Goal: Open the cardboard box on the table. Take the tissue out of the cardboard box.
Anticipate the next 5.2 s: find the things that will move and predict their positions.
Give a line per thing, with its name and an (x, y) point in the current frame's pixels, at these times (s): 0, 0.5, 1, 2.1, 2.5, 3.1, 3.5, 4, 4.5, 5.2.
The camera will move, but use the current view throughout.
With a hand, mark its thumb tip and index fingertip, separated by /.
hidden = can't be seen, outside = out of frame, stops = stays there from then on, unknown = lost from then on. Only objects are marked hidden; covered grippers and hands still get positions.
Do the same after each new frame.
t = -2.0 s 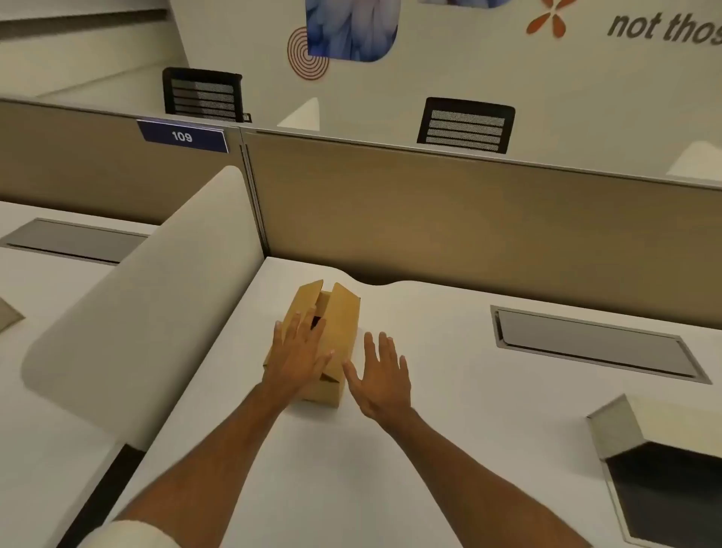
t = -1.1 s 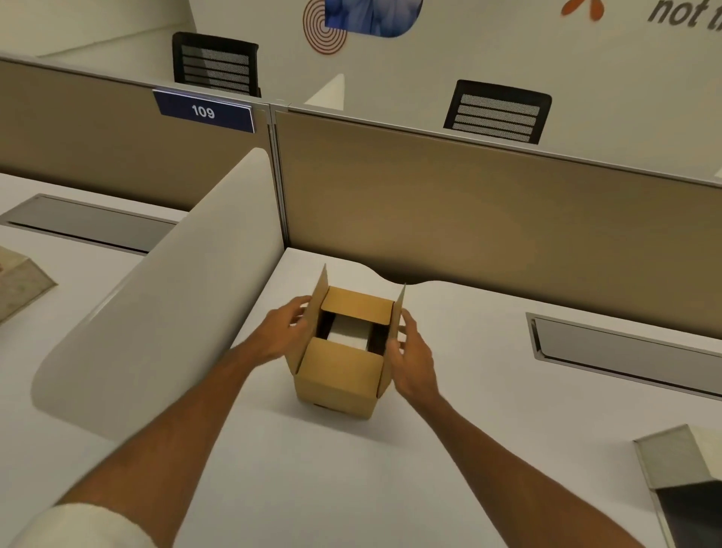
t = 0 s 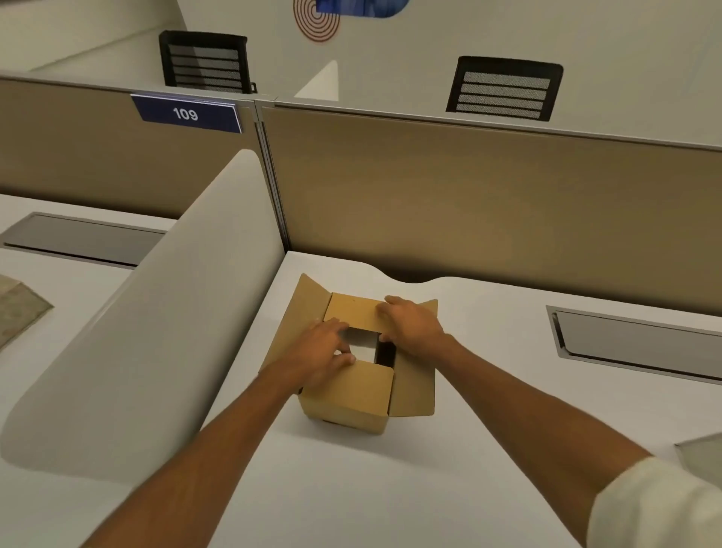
brown cardboard box: (353, 362) (357, 356) (354, 365) (356, 364) (358, 365) (357, 365) (357, 365) (353, 366) (347, 363) (337, 349)
stack of white tissues: (362, 349) (362, 349) (362, 349) (362, 349) (350, 355) (347, 355) (345, 353) (350, 345) (388, 339) outside
left hand: (355, 355)/(351, 355) (340, 381)/(345, 376) (336, 446)/(327, 441) (346, 408)/(329, 315) (347, 411)/(326, 316) (347, 411)/(322, 318) (347, 411)/(321, 318) (350, 411)/(319, 320) (348, 376)/(334, 305) (515, 350)/(539, 383)
right hand: (379, 335)/(380, 308) (391, 291)/(388, 290) (392, 303)/(393, 283) (350, 344)/(375, 355) (349, 355)/(367, 362) (340, 357)/(366, 360) (336, 353)/(356, 361) (338, 345)/(355, 340) (370, 319)/(385, 306) (615, 360)/(601, 349)

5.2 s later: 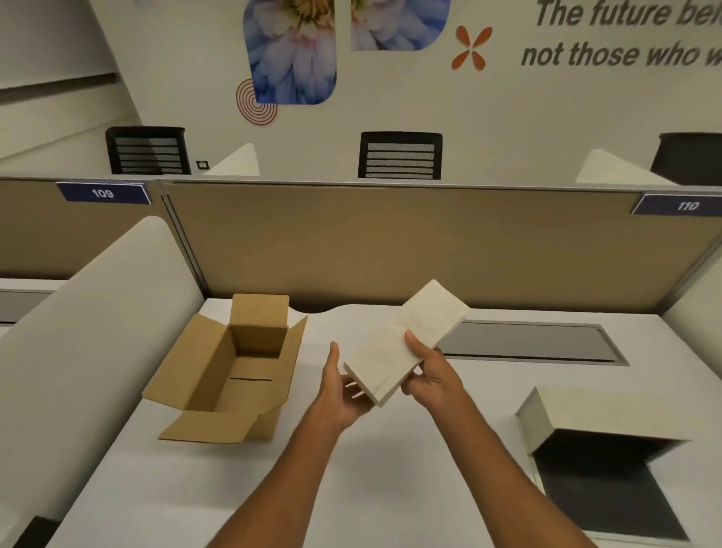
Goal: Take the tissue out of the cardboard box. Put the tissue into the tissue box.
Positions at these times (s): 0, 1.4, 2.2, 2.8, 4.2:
stack of white tissues: (404, 341) (620, 474) (618, 491) (615, 492) (610, 491)
left hand: (339, 340)/(369, 366) (583, 469)/(547, 459) (593, 475)/(554, 475) (586, 476)/(552, 475) (577, 473)/(548, 472)
right hand: (400, 335)/(409, 334) (685, 464)/(666, 450) (669, 484)/(676, 490) (663, 485)/(677, 495) (675, 453)/(679, 482)

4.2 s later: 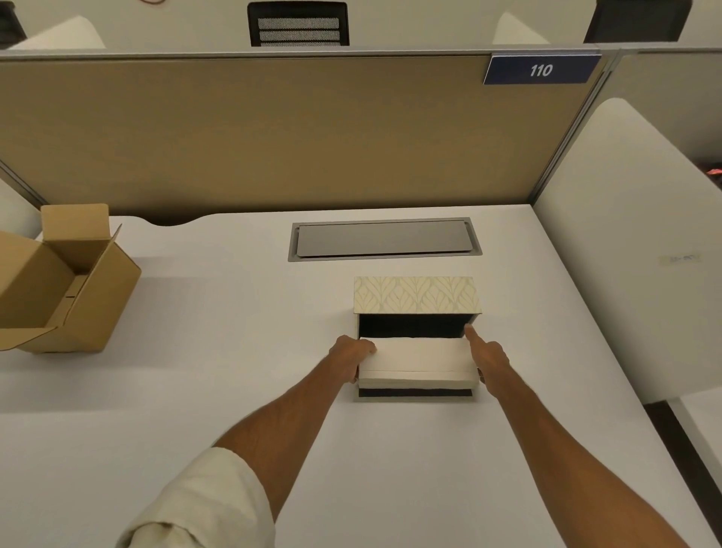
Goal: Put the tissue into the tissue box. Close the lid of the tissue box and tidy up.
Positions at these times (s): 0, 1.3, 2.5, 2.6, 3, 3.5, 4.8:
cream patterned tissue box: (415, 328) (415, 328) (415, 328) (415, 328) (415, 323) (417, 329) (418, 355)
left hand: (377, 350)/(359, 352) (379, 389)/(392, 337) (411, 362)/(396, 325) (396, 324)/(384, 314) (355, 283)/(352, 293) (353, 298)/(353, 308) (369, 343)/(368, 367)
right hand: (468, 325)/(478, 349) (454, 391)/(439, 336) (430, 383)/(435, 324) (425, 357)/(438, 330) (474, 300)/(478, 289) (478, 313)/(487, 307) (469, 341)/(468, 355)

